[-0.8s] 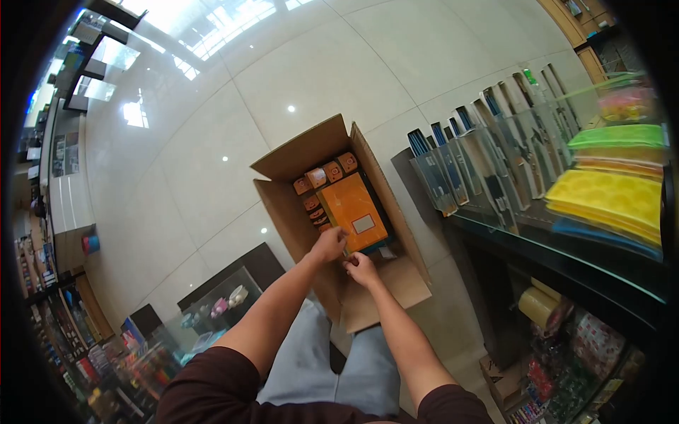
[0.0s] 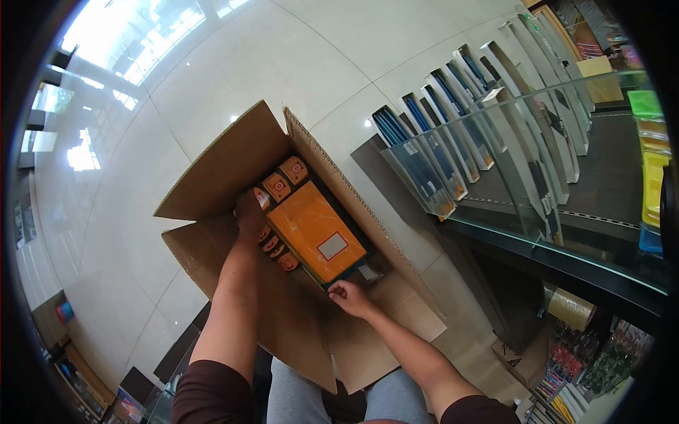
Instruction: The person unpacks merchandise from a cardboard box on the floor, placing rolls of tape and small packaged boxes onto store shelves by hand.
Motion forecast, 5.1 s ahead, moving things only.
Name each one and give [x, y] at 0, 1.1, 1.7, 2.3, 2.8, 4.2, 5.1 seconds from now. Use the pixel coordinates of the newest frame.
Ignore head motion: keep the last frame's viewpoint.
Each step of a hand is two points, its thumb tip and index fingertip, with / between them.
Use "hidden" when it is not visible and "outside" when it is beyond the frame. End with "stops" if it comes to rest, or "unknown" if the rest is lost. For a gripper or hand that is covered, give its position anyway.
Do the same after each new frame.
small orange packaged box: [260, 198] outside outside outside outside [517, 344] [517, 297]
left hand: [260, 209]/[252, 193] outside outside outside outside [493, 347]/[499, 322] [501, 290]/[510, 272]
right hand: [330, 295]/[330, 291] outside outside outside outside [496, 342]/[499, 331] [505, 287]/[507, 279]

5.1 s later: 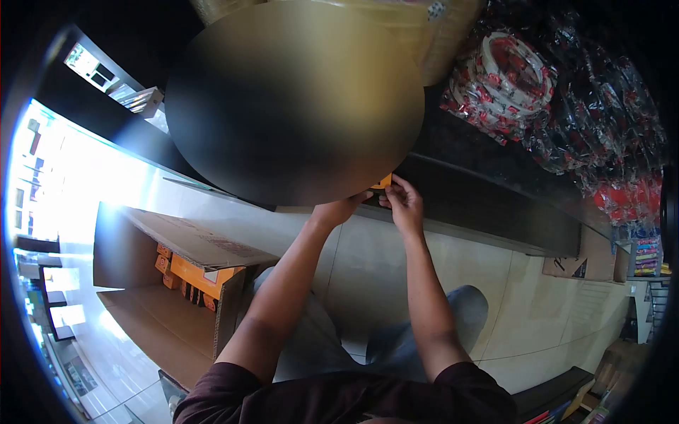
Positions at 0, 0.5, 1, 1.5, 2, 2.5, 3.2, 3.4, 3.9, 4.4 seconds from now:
small orange packaged box: [383, 182] [373, 177] [370, 180] [369, 182] [370, 181] [370, 181] hidden hidden hidden hidden
left hand: [369, 195]/[355, 163] [367, 197]/[355, 169] [362, 202]/[349, 174] [359, 204]/[348, 174] [361, 205]/[349, 172] [360, 207]/[349, 173] [359, 222]/[348, 180] stops
right hand: [388, 187]/[389, 176] [386, 188]/[388, 179] [386, 190]/[386, 181] [384, 192]/[386, 181] [385, 191]/[387, 182] [384, 192]/[386, 182] [359, 117]/[361, 109] [349, 109]/[352, 100] [342, 113]/[346, 100] [340, 109]/[343, 94]

